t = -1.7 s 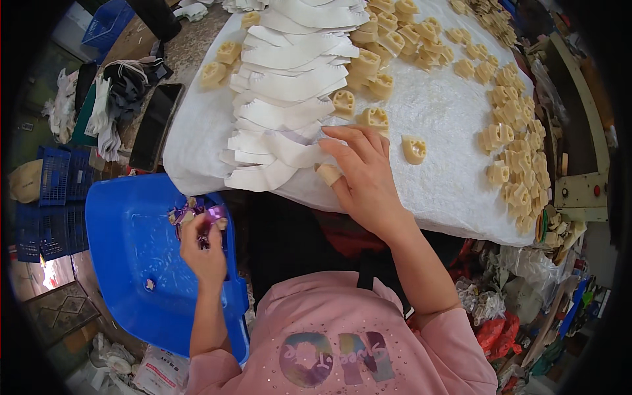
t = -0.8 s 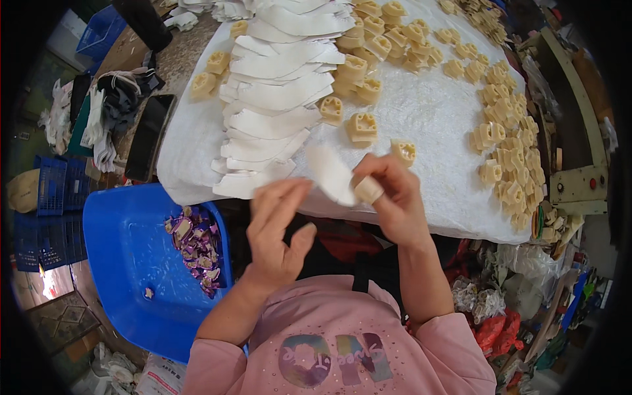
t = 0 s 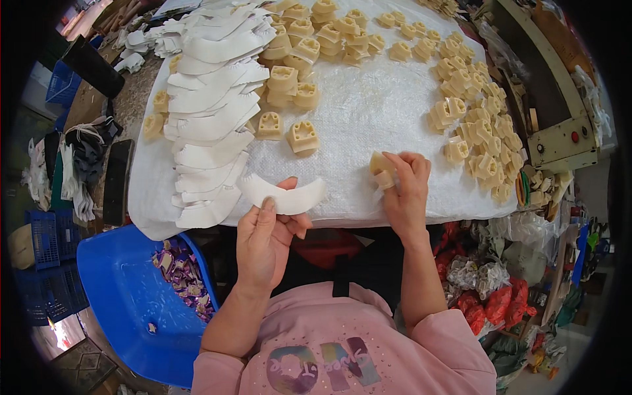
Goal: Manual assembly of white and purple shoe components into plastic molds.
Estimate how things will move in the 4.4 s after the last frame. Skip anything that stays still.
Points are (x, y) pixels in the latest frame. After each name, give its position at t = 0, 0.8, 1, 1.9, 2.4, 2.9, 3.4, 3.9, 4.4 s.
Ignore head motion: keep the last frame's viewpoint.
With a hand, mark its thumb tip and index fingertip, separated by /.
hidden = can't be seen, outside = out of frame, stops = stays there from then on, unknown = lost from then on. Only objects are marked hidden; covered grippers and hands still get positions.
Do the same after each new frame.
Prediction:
curved white and purple cover strip: (282, 197) (287, 217) (286, 219) (302, 222) (313, 231) (298, 192) (330, 226) (317, 234) (319, 246)
beige plastic heel block: (382, 165) (320, 234) (317, 228) (313, 211) (320, 237) (286, 211) (323, 243) (323, 230) (323, 247)
left hand: (268, 201)/(292, 182) (290, 231)/(316, 206) (291, 232)/(312, 203) (297, 227)/(301, 213) (316, 232)/(309, 232) (279, 226)/(281, 226) (310, 254)/(313, 253) (312, 240)/(318, 238) (317, 255)/(315, 255)
right hand: (395, 175)/(391, 152) (326, 233)/(334, 223) (320, 225)/(330, 216) (326, 225)/(321, 218) (321, 247)/(323, 237) (321, 249)/(321, 231) (363, 225)/(342, 219) (339, 233)/(326, 218) (328, 242)/(318, 207)

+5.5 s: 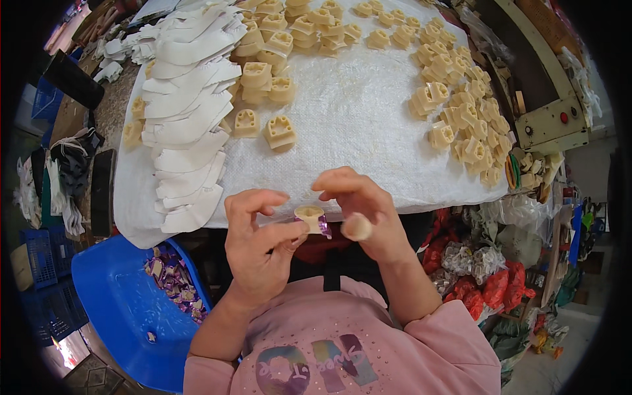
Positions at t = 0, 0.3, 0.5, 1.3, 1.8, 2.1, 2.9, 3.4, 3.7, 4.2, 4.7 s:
curved white and purple cover strip: (323, 225) (301, 225) (290, 227) (276, 211) (272, 215) (289, 216) (301, 249) (300, 208) (292, 202) (282, 222) (193, 244)
beige plastic heel block: (310, 218) (318, 218) (305, 235) (287, 227) (284, 222) (290, 225) (300, 233) (297, 226) (290, 220) (281, 227) (194, 247)
left hand: (308, 233)/(303, 229) (293, 248)/(297, 207) (293, 232)/(303, 194) (266, 219)/(262, 185) (231, 221)/(260, 171) (315, 258)/(266, 186) (311, 243)/(291, 214) (316, 230)/(283, 215) (305, 224)/(276, 209) (289, 234)/(273, 214) (192, 256)/(184, 243)
right hand: (331, 226)/(322, 204) (318, 235)/(319, 186) (304, 253)/(310, 203) (300, 230)/(275, 209) (308, 214)/(284, 193) (291, 230)/(294, 208) (320, 203)/(300, 215) (318, 203)/(291, 202) (307, 206)/(293, 198) (288, 236)/(287, 212) (232, 225)/(226, 203)

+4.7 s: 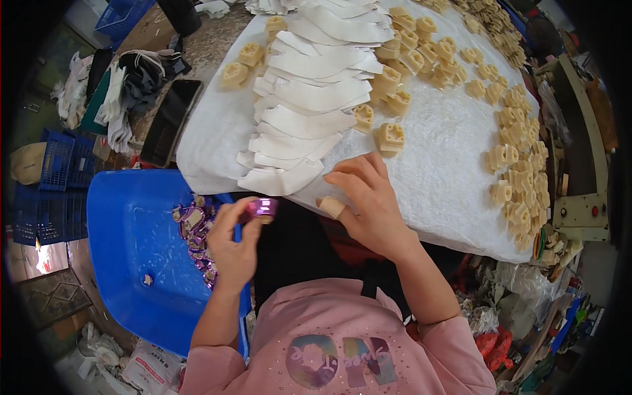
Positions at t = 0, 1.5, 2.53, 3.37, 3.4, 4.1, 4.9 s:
curved white and purple cover strip: (281, 181) (272, 166) (339, 188) (399, 172) (399, 168) (370, 201) (375, 202)
beige plastic heel block: (390, 137) (390, 137) (390, 137) (423, 125) (430, 126) (397, 226) (390, 213)
left hand: (256, 218)/(252, 203) (288, 199)/(293, 175) (340, 195)/(359, 199) (386, 181)/(387, 169) (384, 179)/(385, 169) (364, 212)/(382, 196) (360, 206)/(369, 195)
right hand: (324, 204)/(328, 181) (308, 174)/(298, 162) (377, 207)/(383, 192) (423, 132)/(422, 117) (431, 130)/(429, 115) (389, 227)/(414, 220) (389, 223)/(403, 218)

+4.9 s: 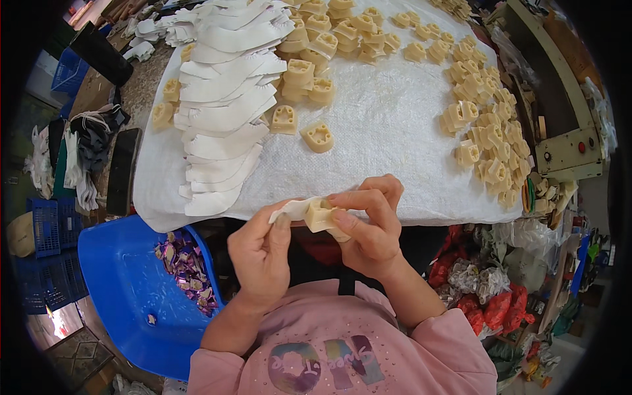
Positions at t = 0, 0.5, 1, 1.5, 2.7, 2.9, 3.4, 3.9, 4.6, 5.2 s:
curved white and purple cover strip: (295, 208) (316, 222) (323, 221) (313, 218) (332, 222) (335, 245) (326, 218) (327, 216) (325, 228) (332, 226)
beige plastic heel block: (320, 214) (322, 211) (330, 227) (323, 223) (326, 222) (333, 244) (322, 226) (332, 227) (345, 217) (341, 242)
left hand: (284, 215)/(298, 199) (313, 224)/(315, 206) (328, 228)/(322, 220) (315, 225)/(315, 227) (315, 229)/(318, 229) (327, 245)/(317, 249) (317, 231)/(313, 226) (328, 226)/(323, 218) (330, 255)/(325, 216) (318, 236)/(331, 191)
right hand: (330, 222)/(333, 217) (340, 229)/(342, 230) (335, 240)/(337, 228) (328, 235)/(326, 220) (346, 225)/(329, 220) (342, 235)/(329, 211) (340, 221)/(330, 188) (335, 223)/(338, 212) (341, 229)/(345, 188) (335, 219)/(324, 212)

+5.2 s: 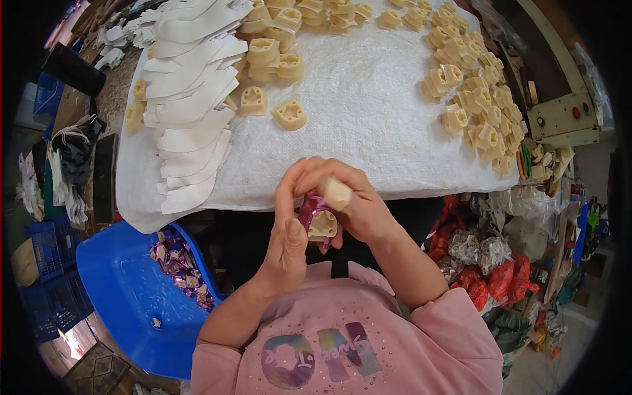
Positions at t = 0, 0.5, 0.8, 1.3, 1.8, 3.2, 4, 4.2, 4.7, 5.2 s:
curved white and purple cover strip: (311, 206) (293, 191) (294, 198) (296, 191) (308, 228) (315, 205) (200, 229) (165, 266) hidden hidden
beige plastic heel block: (322, 223) (303, 209) (301, 205) (298, 200) (315, 214) (303, 202) (201, 232) (166, 268) hidden hidden
left hand: (294, 218)/(308, 169) (290, 200)/(286, 162) (296, 205)/(292, 166) (321, 240)/(270, 157) (309, 221)/(309, 190) (321, 210)/(300, 188) (198, 239)/(192, 222) (168, 265)/(157, 254) (213, 196)/(208, 178) (207, 188)/(199, 165)
right hand: (314, 199)/(302, 193) (313, 216)/(290, 182) (313, 214)/(295, 183) (303, 206)/(305, 184) (326, 192)/(321, 200) (330, 211)/(301, 179) (248, 192)/(235, 178) (239, 162)/(224, 147) (194, 133)/(169, 130) (223, 125)/(212, 118)

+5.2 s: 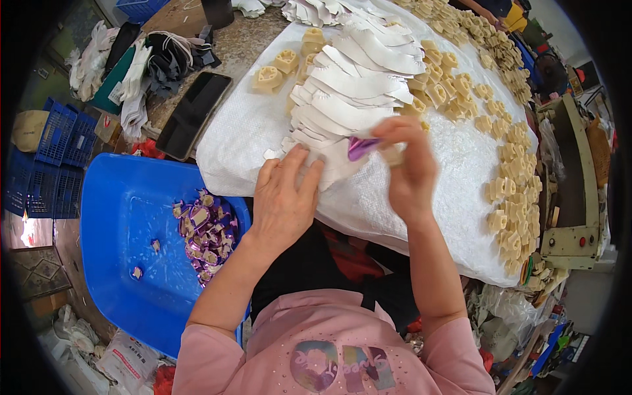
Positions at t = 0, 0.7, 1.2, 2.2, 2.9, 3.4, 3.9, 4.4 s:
curved white and purple cover strip: (359, 148) (368, 204) (360, 206) (383, 225) (380, 228) (384, 234) (390, 244) (396, 211)
beige plastic heel block: (405, 165) (404, 164) (434, 191) (410, 244) (399, 230) (400, 229) (397, 251) (382, 220)
left hand: (306, 186)/(317, 164) (367, 201)/(377, 194) (356, 200)/(372, 198) (384, 235)/(395, 228) (381, 229)/(383, 224) (380, 242)/(389, 226) (399, 247)/(389, 243) (367, 231)/(377, 229)
right hand: (377, 150)/(379, 142) (398, 173)/(405, 154) (435, 207)/(441, 185) (403, 244)/(429, 235) (401, 251)/(404, 240) (399, 243)/(405, 236) (392, 262)/(390, 253) (402, 251)/(417, 239)

